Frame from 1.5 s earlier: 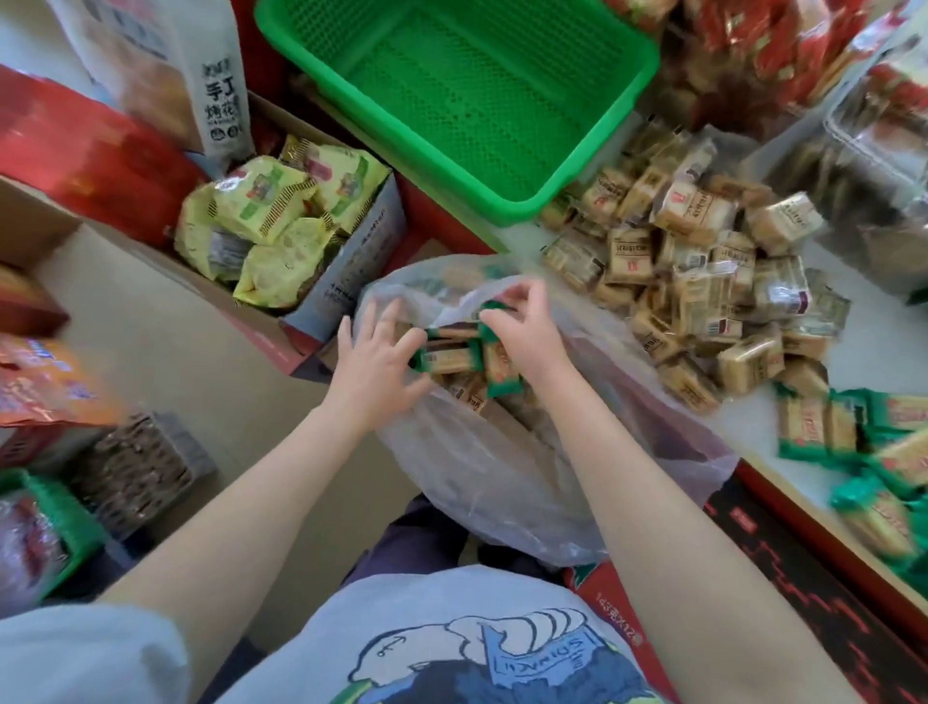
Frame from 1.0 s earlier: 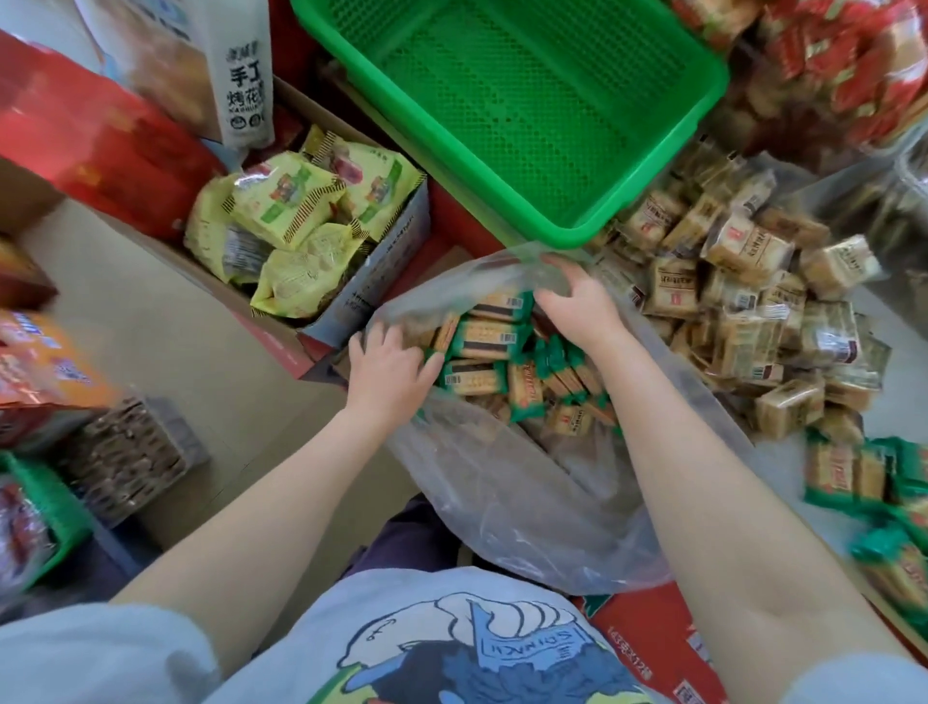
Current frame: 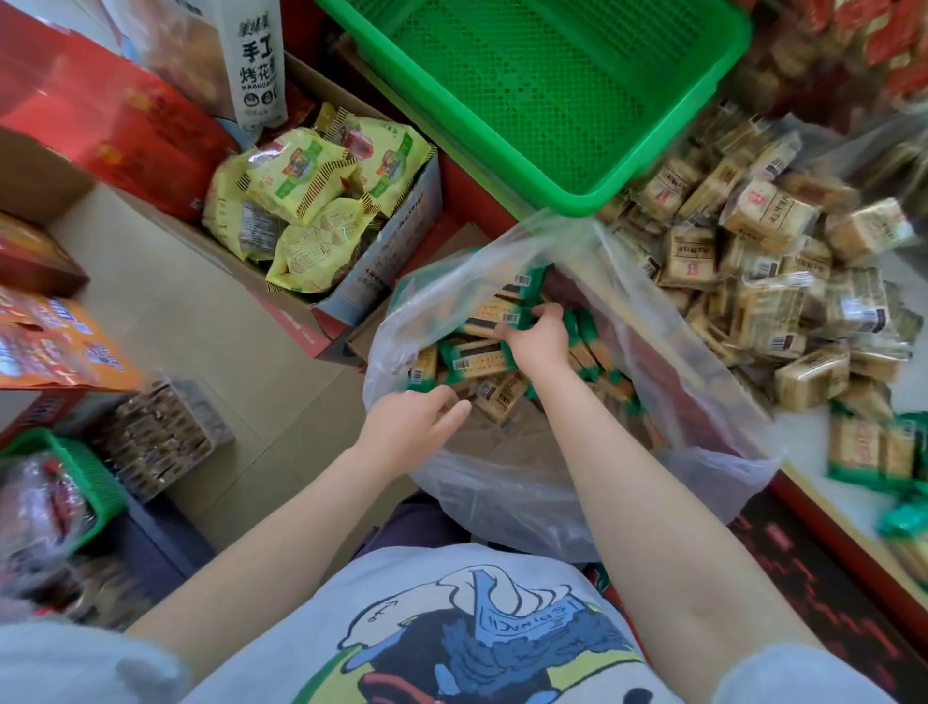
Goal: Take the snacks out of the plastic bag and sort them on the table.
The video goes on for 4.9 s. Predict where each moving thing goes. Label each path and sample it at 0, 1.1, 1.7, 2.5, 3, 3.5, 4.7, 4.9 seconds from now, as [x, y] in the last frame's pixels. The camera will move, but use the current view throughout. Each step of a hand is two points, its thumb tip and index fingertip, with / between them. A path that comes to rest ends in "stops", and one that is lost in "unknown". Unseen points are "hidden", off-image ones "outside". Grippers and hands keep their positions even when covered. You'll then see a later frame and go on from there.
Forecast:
green-edged cracker packet: [534, 356] outside outside outside outside outside hidden hidden
green-edged cracker packet: hidden [626, 423] [626, 423] [540, 359] [614, 430] outside outside outside
left hand: [465, 399]/[452, 406] [901, 561]/[878, 516] [851, 563]/[828, 517] [485, 425]/[487, 433] [599, 408]/[588, 390] outside outside [769, 487]/[763, 501]
right hand: [502, 325]/[529, 312] outside outside [535, 373]/[533, 380] [634, 435]/[626, 426] outside outside outside

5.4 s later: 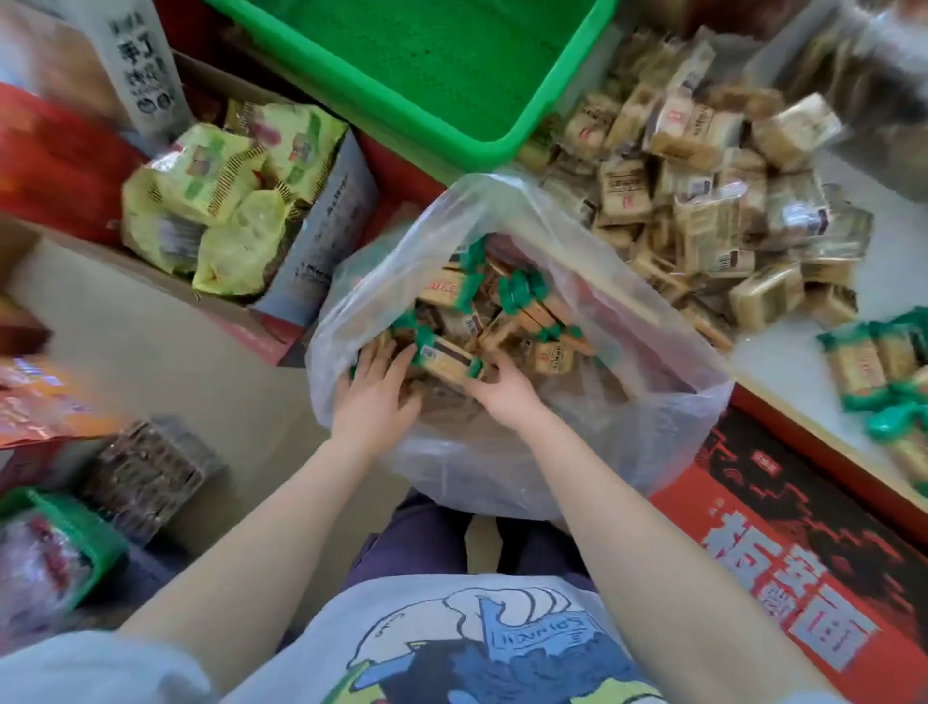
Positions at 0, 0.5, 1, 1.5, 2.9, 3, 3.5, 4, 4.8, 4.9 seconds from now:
translucent plastic bag: [515, 356] [502, 352] [468, 355] [468, 355] [509, 365] [510, 363] [491, 366] stops
green-edged cracker packet: [450, 360] [480, 359] [706, 380] outside hidden hidden hidden [905, 407] stops
green-edged cracker packet: hidden hidden hidden hidden [370, 356] [370, 356] [380, 355] [628, 406] outside outside
left hand: [418, 390]/[406, 344] [422, 371]/[419, 361] [707, 361]/[693, 353] outside/[883, 375] [372, 383]/[345, 345] [367, 379]/[343, 341] [351, 377]/[352, 346] [664, 411]/[635, 401] [872, 447]/[822, 422] [875, 451]/[827, 428]
right hand: [460, 375]/[480, 353] [496, 359]/[499, 350] [752, 431]/[763, 389] outside [406, 374]/[408, 373] [384, 368]/[383, 375] [384, 367]/[385, 368] [702, 390]/[656, 414] outside outside

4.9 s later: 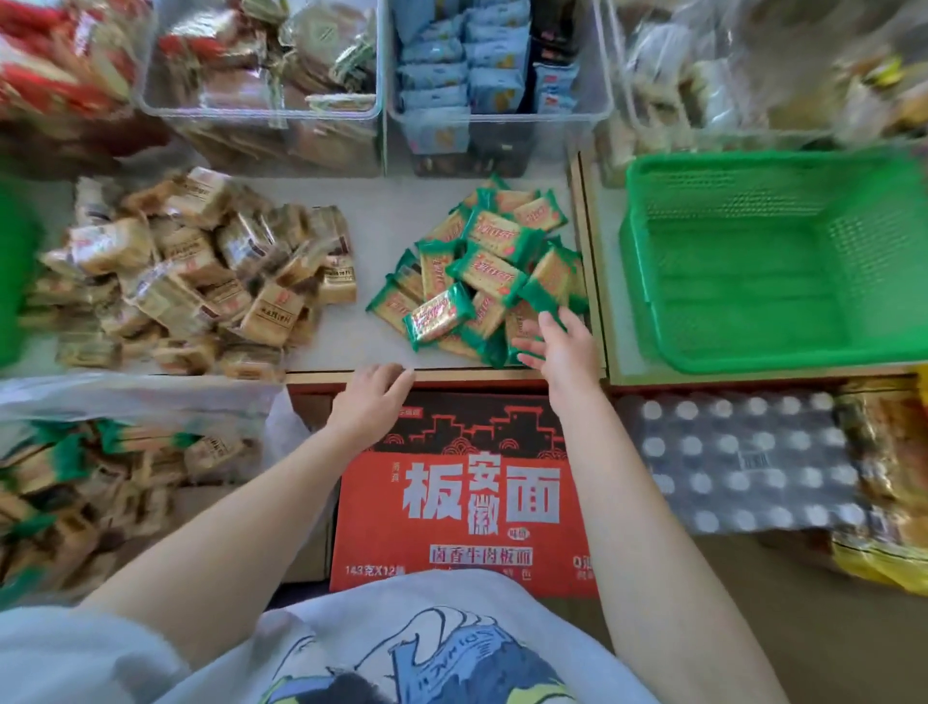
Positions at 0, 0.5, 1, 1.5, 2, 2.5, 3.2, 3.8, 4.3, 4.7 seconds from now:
translucent plastic bag: [130, 501] [130, 501] [152, 478] [143, 480] [122, 511] [122, 511] [164, 473] [115, 493] [86, 512] [86, 512]
green-edged cracker packet: [551, 277] [596, 301] stops
clear-wrapped tan biscuit packet: hidden hidden [70, 586] [64, 593] [80, 408] [225, 278] stops
clear-wrapped tan biscuit packet: hidden hidden hidden hidden hidden hidden hidden [70, 548] [113, 432] [194, 236]
left hand: [410, 369]/[401, 367] [203, 466]/[212, 477] [7, 640]/[44, 644] outside/[7, 645] [54, 422]/[61, 408] [177, 388]/[171, 371] [43, 621]/[65, 623] outside [66, 422]/[71, 416] [162, 358]/[159, 342]
right hand: [543, 320]/[550, 309] [280, 443]/[277, 452] [69, 578]/[99, 569] [72, 586]/[83, 580] [68, 399]/[100, 394] [205, 298]/[249, 293] [90, 544]/[123, 525] [53, 537]/[71, 530] [87, 472]/[111, 414] [175, 258]/[200, 225]

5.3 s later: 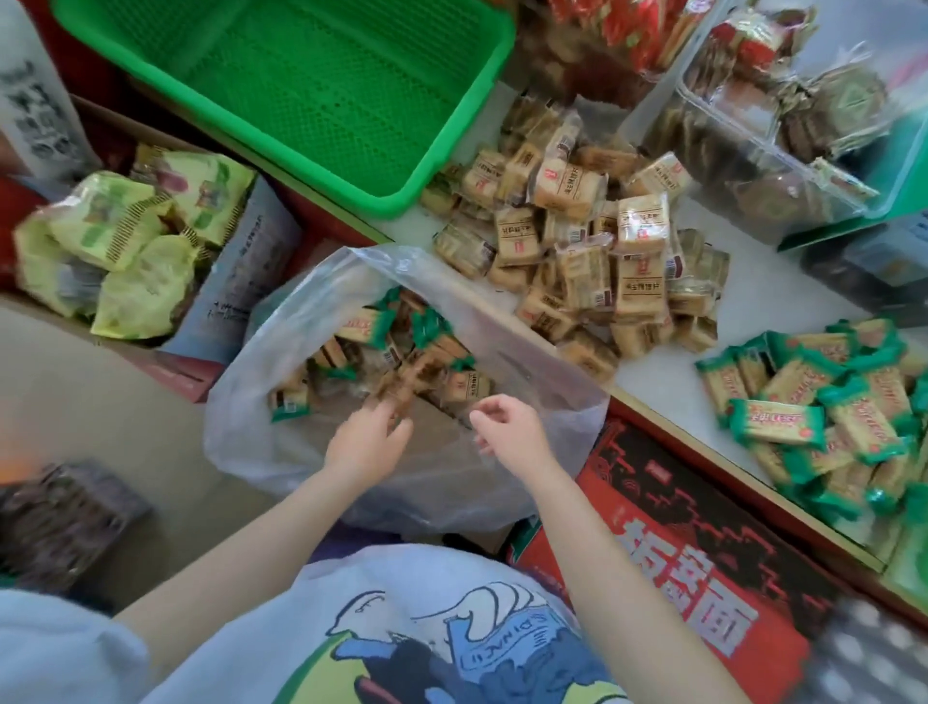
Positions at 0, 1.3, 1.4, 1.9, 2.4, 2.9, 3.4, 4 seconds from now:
clear-wrapped tan biscuit packet: hidden [429, 416] [451, 396] [640, 215] [630, 189] stops
clear-wrapped tan biscuit packet: [465, 388] [465, 388] [465, 388] [465, 388] [465, 388] [453, 390] [449, 402] [598, 321]
left hand: [405, 420]/[396, 410] [410, 398]/[406, 395] [439, 382]/[435, 373] [544, 282]/[535, 249] [515, 308]/[512, 286] [399, 455]/[384, 431] [418, 419]/[406, 408] [618, 308]/[600, 304]
right hand: [474, 417]/[470, 416] [433, 402]/[425, 400] [457, 380]/[451, 375] [630, 236]/[675, 205] [572, 316]/[571, 298] [457, 409]/[468, 367] [431, 404]/[449, 394] [609, 350]/[595, 355]

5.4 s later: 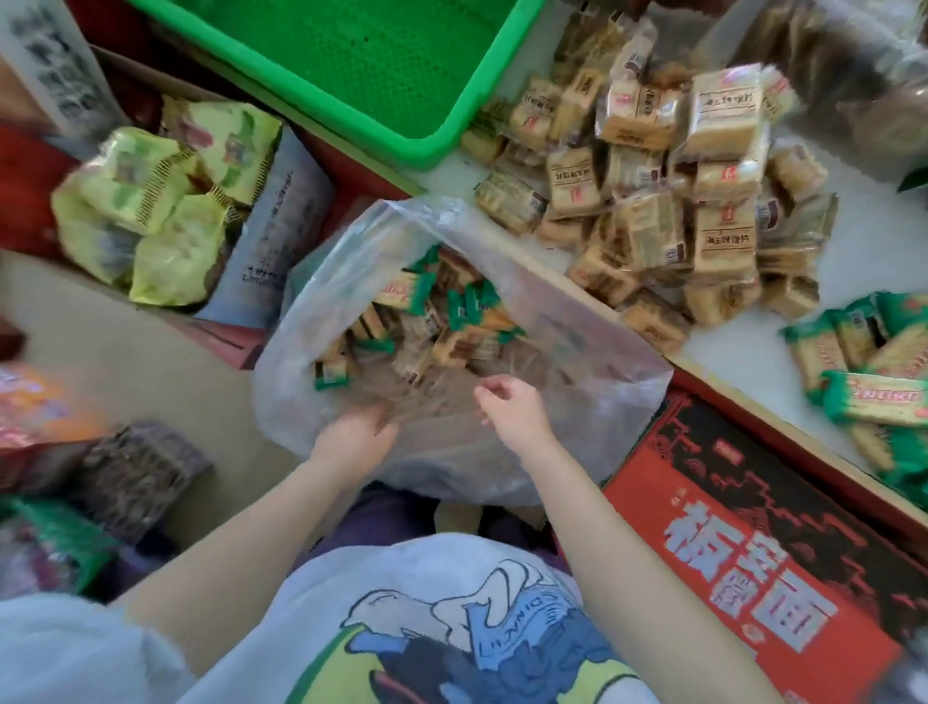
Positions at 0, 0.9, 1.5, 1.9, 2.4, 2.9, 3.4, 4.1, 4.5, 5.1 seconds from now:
clear-wrapped tan biscuit packet: [458, 345] [393, 404] [598, 270] [755, 90] [762, 87] stops
clear-wrapped tan biscuit packet: hidden hidden hidden hidden hidden [409, 360] [424, 373] [725, 337] [852, 253] [759, 245]
left hand: [393, 419]/[383, 411] [393, 396]/[390, 393] [561, 246]/[563, 231] [656, 265]/[671, 191] [611, 280]/[611, 252] [395, 418]/[378, 399] [386, 403]/[378, 396] [766, 285]/[773, 340] [705, 295]/[723, 225] [612, 321]/[599, 294]
right hand: [473, 392]/[471, 392] [397, 424]/[410, 408] [615, 302]/[603, 308] [771, 105]/[739, 135] [671, 226]/[653, 251] [423, 375]/[429, 379] [427, 367]/[430, 374] [733, 360]/[761, 342] [834, 265]/[869, 254] [707, 285]/[715, 271]

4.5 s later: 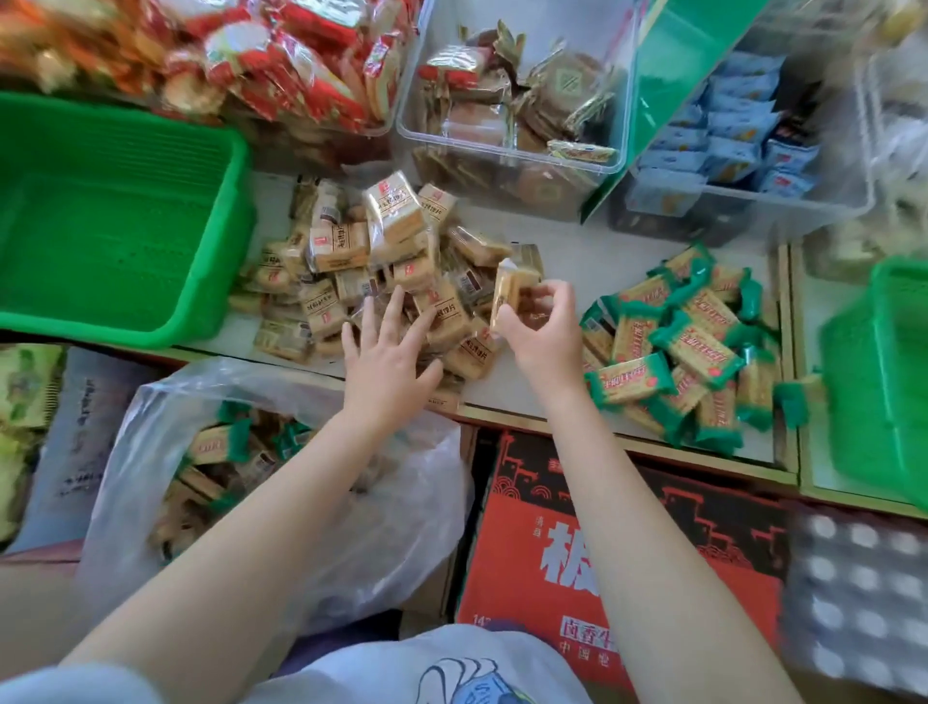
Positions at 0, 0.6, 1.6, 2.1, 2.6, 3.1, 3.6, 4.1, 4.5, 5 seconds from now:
translucent plastic bag: [276, 501] [276, 501] [276, 501] [276, 501] [276, 501] [276, 501] [276, 501] [285, 472] [273, 495] [273, 495]
clear-wrapped tan biscuit packet: [512, 293] [474, 303] stops
clear-wrapped tan biscuit packet: hidden [228, 474] [252, 495] [299, 448] [476, 333] [461, 248] stops
green-edged cracker packet: hidden hidden hidden hidden hidden hidden [321, 479] [324, 481] [315, 506] [656, 482]
left hand: [440, 357]/[430, 302] [362, 410]/[359, 387] [245, 529]/[249, 526] [299, 427]/[310, 417] [401, 358]/[390, 310] [402, 376]/[397, 332] [283, 540]/[272, 527] [271, 534]/[263, 521] [342, 547]/[332, 480] [674, 491]/[612, 487]
right hand: [499, 307]/[522, 290] [418, 354]/[427, 340] [272, 498]/[274, 501] [312, 466]/[322, 437] [477, 335]/[494, 333] [464, 286]/[473, 277] [338, 479]/[352, 484] [326, 479]/[342, 480] [327, 492]/[337, 471] [685, 487]/[661, 488]

